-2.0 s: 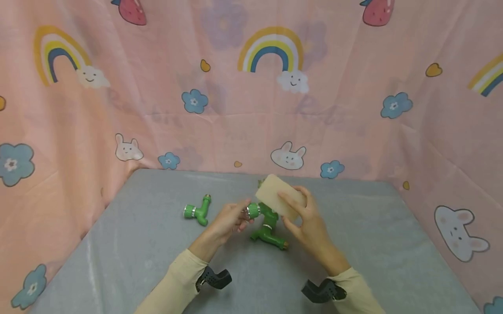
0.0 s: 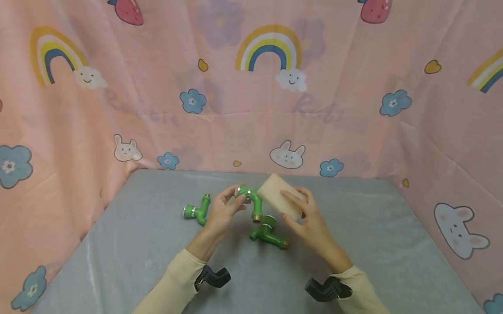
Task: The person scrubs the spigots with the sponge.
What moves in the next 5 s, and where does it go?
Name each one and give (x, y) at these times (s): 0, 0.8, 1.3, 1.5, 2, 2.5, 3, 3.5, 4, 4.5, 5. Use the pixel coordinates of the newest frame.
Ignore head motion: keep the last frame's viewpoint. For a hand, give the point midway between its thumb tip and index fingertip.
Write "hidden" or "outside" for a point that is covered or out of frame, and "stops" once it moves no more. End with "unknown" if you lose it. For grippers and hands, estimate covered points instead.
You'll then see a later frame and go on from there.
green spigot: (254, 198) (255, 202) (256, 200) (251, 196) (245, 192) (250, 189) (249, 188) (257, 198) (260, 202) (248, 205) (244, 209)
beige sponge: (281, 196) (295, 190) (294, 189) (284, 188) (291, 192) (284, 195) (269, 199) (286, 192) (298, 189) stops
left hand: (253, 189) (263, 199) (262, 200) (260, 200) (252, 192) (253, 190) (256, 194) (262, 201) (261, 202) (250, 203) (245, 207)
right hand: (290, 202) (297, 197) (299, 195) (295, 197) (296, 197) (291, 201) (280, 206) (291, 200) (301, 196) stops

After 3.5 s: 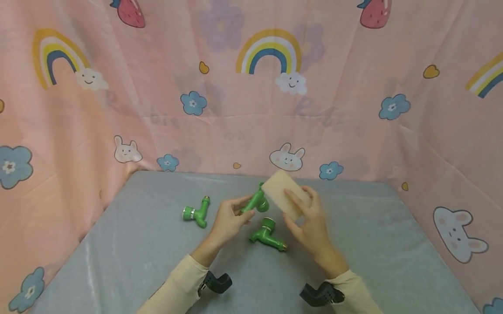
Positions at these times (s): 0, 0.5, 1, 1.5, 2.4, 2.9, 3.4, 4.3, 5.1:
green spigot: (257, 200) (261, 204) (249, 207) (243, 211) (237, 218) stops
green spigot: (200, 215) (200, 215) (200, 215) (200, 215) (200, 215) (200, 214) (206, 207) (248, 204) (254, 207)
beige sponge: (285, 194) (297, 192) (299, 191) (299, 192) (300, 192) (299, 192) (298, 193) (278, 197) (294, 195)
left hand: (262, 203) (261, 204) (250, 205) (245, 209) (213, 192) (200, 208) (207, 201) (251, 193) (258, 202)
right hand: (291, 202) (300, 198) (304, 197) (303, 198) (304, 197) (304, 197) (303, 198) (285, 205) (298, 200)

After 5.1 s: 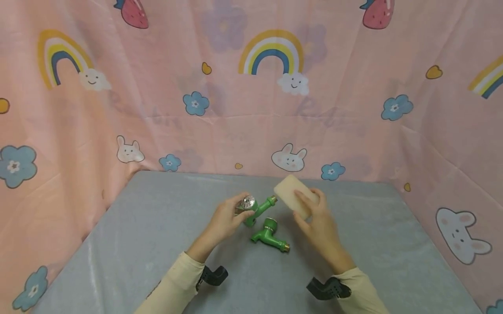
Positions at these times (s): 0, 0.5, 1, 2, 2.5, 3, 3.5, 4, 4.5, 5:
beige sponge: (296, 195) (291, 199) (273, 202) (290, 193) (297, 195) (284, 196) (273, 203) (282, 196) (299, 192) (291, 195)
right hand: (300, 200) (296, 204) (288, 207) (294, 202) (299, 201) (290, 204) (283, 209) (289, 206) (302, 199) (298, 201)

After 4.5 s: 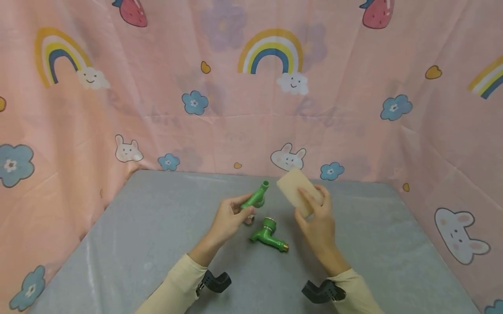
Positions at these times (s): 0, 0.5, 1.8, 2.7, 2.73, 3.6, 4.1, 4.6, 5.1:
green spigot: (257, 198) (256, 201) (252, 190) (256, 204) (256, 204) (258, 207) (257, 206) (260, 204) (261, 208)
beige sponge: (299, 192) (290, 194) (298, 196) (278, 200) (278, 200) (296, 197) (294, 198) (284, 196) (281, 195)
right hand: (301, 199) (298, 200) (303, 200) (289, 206) (288, 207) (300, 200) (299, 201) (295, 201) (293, 199)

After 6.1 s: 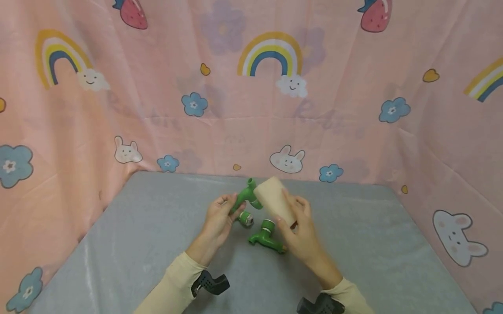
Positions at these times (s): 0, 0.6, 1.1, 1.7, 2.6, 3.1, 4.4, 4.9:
green spigot: (248, 194) (253, 202) (248, 206) (249, 204) (252, 202) (251, 204) (239, 196) (238, 198)
beige sponge: (277, 201) (289, 202) (274, 203) (276, 201) (300, 191) (290, 198) (281, 200) (269, 206)
left hand: (244, 198) (255, 198) (253, 195) (252, 195) (256, 198) (258, 200) (245, 198) (246, 198)
right hand: (289, 202) (295, 203) (283, 208) (285, 207) (303, 197) (296, 202) (289, 206) (284, 211)

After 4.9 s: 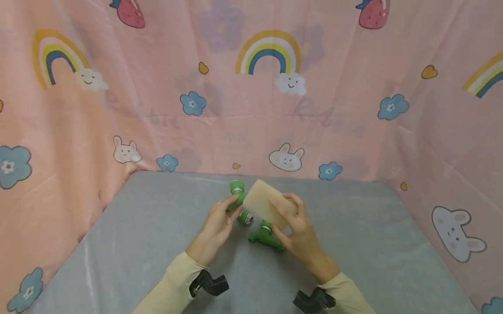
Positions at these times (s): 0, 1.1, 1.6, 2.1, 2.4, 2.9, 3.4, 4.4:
green spigot: (237, 196) (258, 214) (263, 215) (250, 203) (232, 198) (210, 198) (205, 207) (201, 212)
beige sponge: (268, 204) (283, 201) (292, 198) (298, 199) (302, 198) (305, 198) (303, 207) (299, 218)
left hand: (246, 196) (266, 209) (267, 212) (257, 202) (240, 192) (216, 190) (209, 200) (203, 208)
right hand: (283, 209) (294, 202) (300, 200) (305, 200) (310, 197) (312, 200) (310, 209) (307, 221)

